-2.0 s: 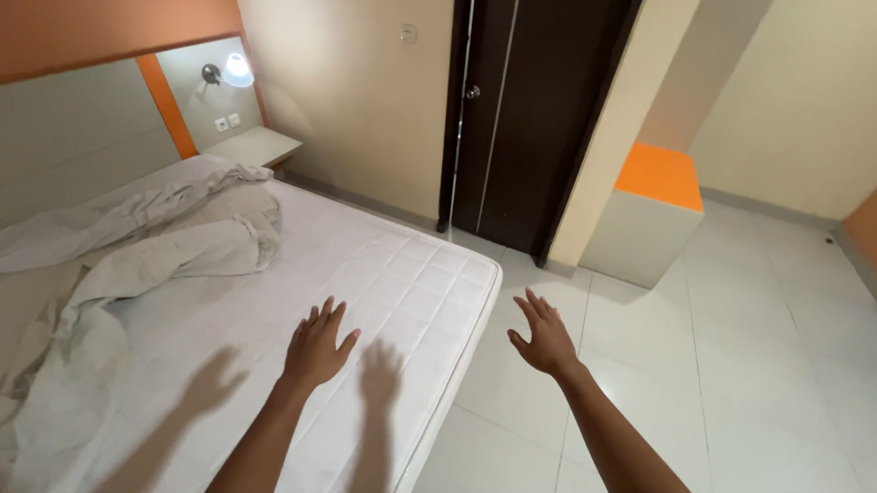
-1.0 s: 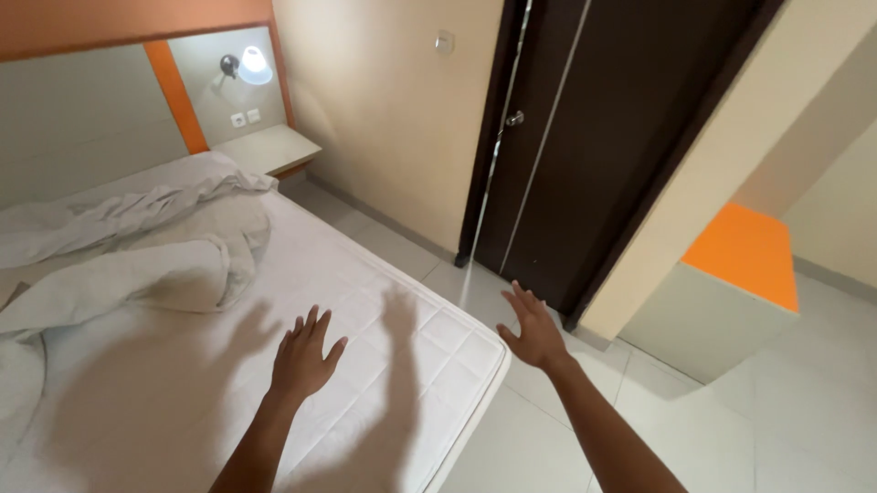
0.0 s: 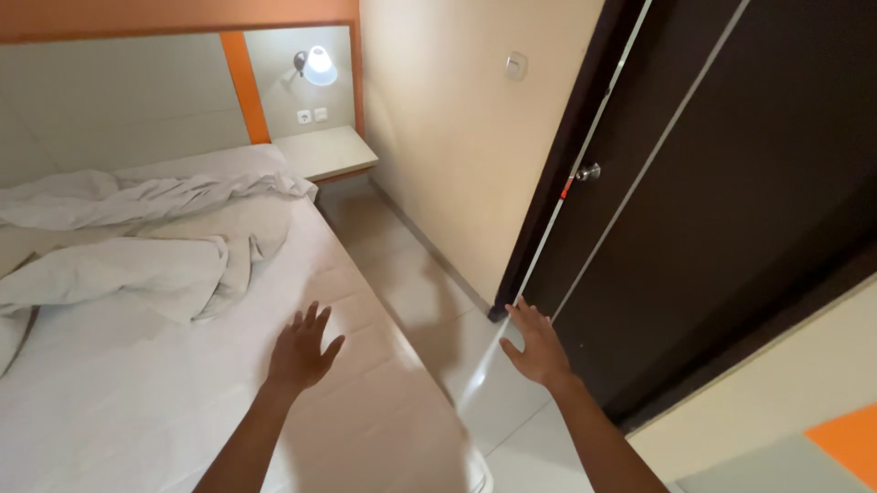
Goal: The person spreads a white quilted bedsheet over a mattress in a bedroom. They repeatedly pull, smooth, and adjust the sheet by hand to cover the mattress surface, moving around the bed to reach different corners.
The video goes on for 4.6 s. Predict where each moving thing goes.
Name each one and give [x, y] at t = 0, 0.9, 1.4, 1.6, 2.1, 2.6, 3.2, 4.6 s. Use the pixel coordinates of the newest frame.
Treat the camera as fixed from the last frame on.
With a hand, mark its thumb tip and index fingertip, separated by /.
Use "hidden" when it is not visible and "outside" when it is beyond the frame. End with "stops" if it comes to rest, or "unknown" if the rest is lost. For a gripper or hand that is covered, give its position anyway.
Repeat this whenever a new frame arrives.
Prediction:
left hand: [340, 337]/[324, 307] [411, 275]/[391, 252] [433, 244]/[412, 225] [437, 232]/[415, 213] [398, 216]/[373, 202] [312, 227]/[281, 217] [254, 234]/[220, 233] [191, 283]/[159, 285]
right hand: [503, 339]/[509, 305] [533, 265]/[531, 237] [530, 220]/[526, 196] [523, 207]/[517, 184] [470, 180]/[460, 160] [390, 173]/[377, 154] [314, 160]/[298, 145] [212, 234]/[175, 226]

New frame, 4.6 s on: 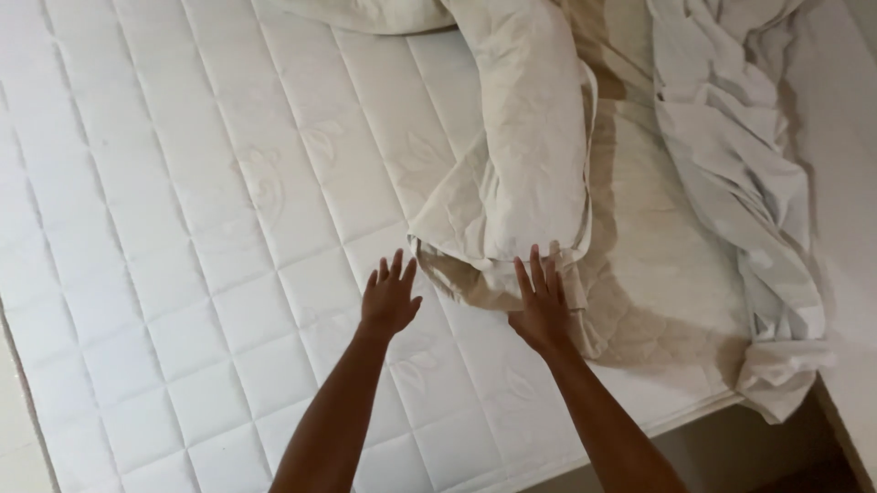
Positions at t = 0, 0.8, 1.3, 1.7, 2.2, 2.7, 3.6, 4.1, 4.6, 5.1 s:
white quilted bedsheet: [575, 151] [565, 176] [537, 170] [518, 194] [494, 265] [470, 272] [508, 339] [508, 339] [511, 332] [505, 308]
left hand: [420, 302]/[413, 260] [428, 256]/[442, 232] [403, 287]/[415, 266] [342, 338]/[354, 311] [296, 406]/[306, 375] [292, 429]/[302, 400] [448, 438]/[450, 398] [478, 448]/[471, 392] [483, 450]/[475, 389] [478, 415]/[484, 380]
right hand: [518, 314]/[519, 258] [490, 282]/[493, 244] [481, 295]/[476, 264] [440, 342]/[429, 314] [407, 395]/[391, 368] [405, 412]/[389, 384] [532, 424]/[547, 380] [554, 430]/[557, 383] [544, 413]/[543, 380] [552, 403]/[549, 372]

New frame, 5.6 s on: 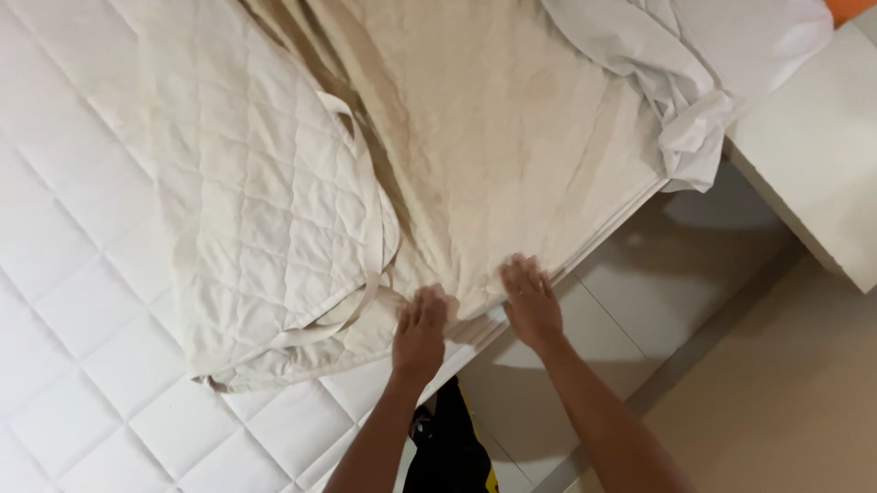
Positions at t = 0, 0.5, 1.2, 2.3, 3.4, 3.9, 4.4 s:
white quilted bedsheet: [397, 171] [361, 172] [338, 192] outside stops
left hand: [434, 337]/[441, 300] [335, 341]/[330, 293] [348, 324]/[317, 287] [342, 479]/[337, 435] outside outside outside
right hand: [507, 303]/[503, 266] [430, 318]/[426, 276] [400, 318]/[416, 259] [431, 427]/[440, 364] outside outside outside

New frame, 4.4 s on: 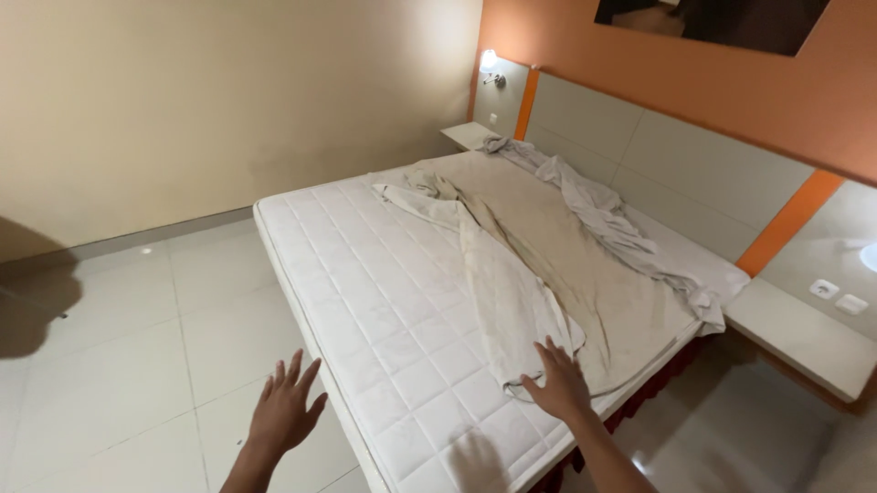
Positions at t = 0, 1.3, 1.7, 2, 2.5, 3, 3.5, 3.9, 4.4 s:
left hand: [325, 394]/[316, 358] [294, 258]/[288, 234] [255, 232]/[251, 211] [239, 200]/[239, 182] [256, 156]/[258, 139] [251, 136]/[254, 122] [247, 116]/[252, 105] [250, 105]/[256, 94] [263, 96]/[270, 86]
right hand: [523, 378]/[538, 342] [447, 259]/[458, 234] [410, 236]/[423, 214] [385, 219]/[399, 199] [375, 181]/[391, 164] [363, 166]/[376, 151] [348, 146]/[363, 133] [337, 139]/[354, 128] [339, 132]/[355, 123]

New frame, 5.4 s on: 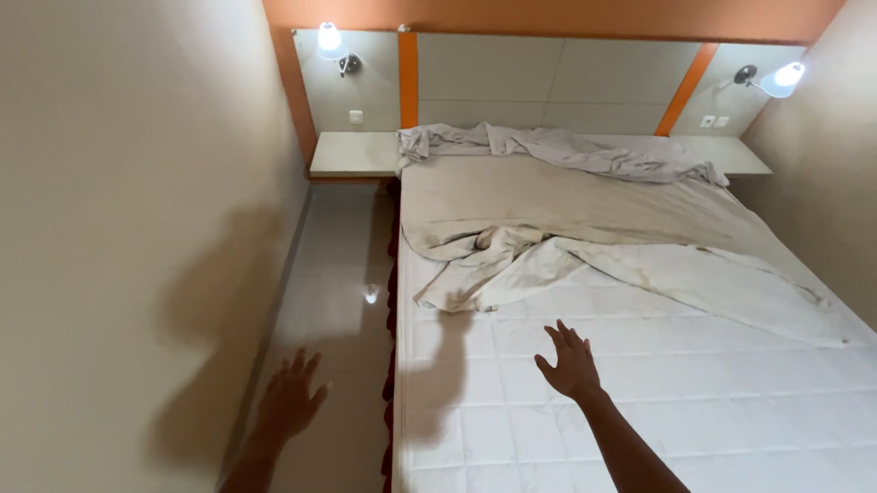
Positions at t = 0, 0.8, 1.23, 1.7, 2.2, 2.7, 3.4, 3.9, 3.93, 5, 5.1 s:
white quilted bedsheet: [589, 244] [589, 244] [589, 244] [589, 244] [589, 244] [589, 244] [482, 255] [492, 253] [494, 253] [548, 263] [548, 263]
left hand: [327, 386]/[316, 352] [317, 337]/[315, 310] [342, 320]/[341, 297] [397, 335]/[394, 319] [427, 353]/[420, 334] [431, 350]/[422, 328] [425, 364]/[426, 352] [426, 376]/[428, 364] [426, 377]/[428, 365] [467, 371]/[469, 350] [478, 363]/[480, 341]
right hand: [537, 358]/[548, 326] [494, 350]/[509, 323] [486, 340]/[500, 317] [480, 341]/[490, 322] [449, 341]/[455, 318] [443, 341]/[444, 315] [446, 352]/[443, 339] [448, 368]/[448, 359] [449, 369]/[449, 360] [573, 414]/[585, 396] [592, 419]/[606, 400]

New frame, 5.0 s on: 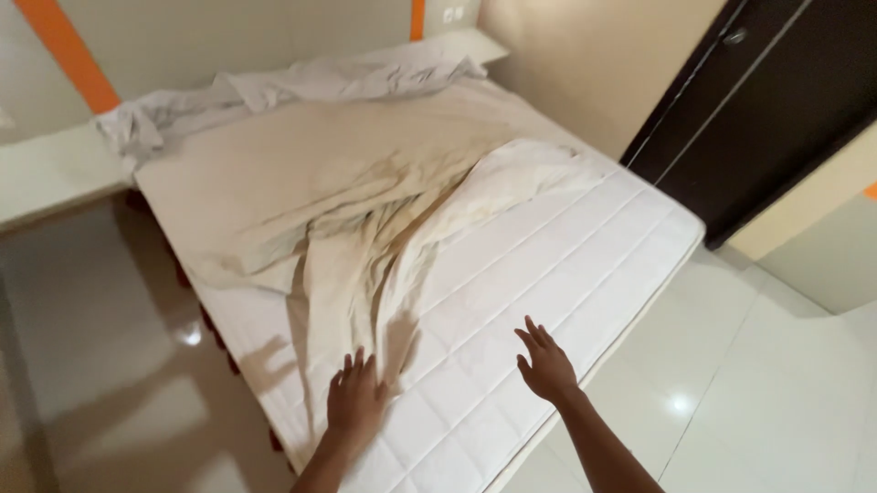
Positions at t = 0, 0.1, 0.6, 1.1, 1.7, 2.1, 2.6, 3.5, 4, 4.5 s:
left hand: [384, 382]/[372, 355] [395, 366]/[381, 338] [481, 321]/[471, 286] [564, 270]/[557, 238] [645, 236]/[639, 207] [716, 215]/[704, 189] [740, 194]/[724, 172] [707, 133]/[693, 117] [713, 117]/[699, 102] [716, 106]/[701, 93]
right hand: [519, 357]/[518, 331] [541, 352]/[542, 325] [636, 346]/[637, 316] [718, 310]/[724, 281] [785, 268]/[788, 244] [838, 240]/[838, 217] [854, 203]/[850, 183] [793, 125]/[786, 111] [791, 98]/[784, 86] [780, 90]/[775, 75]

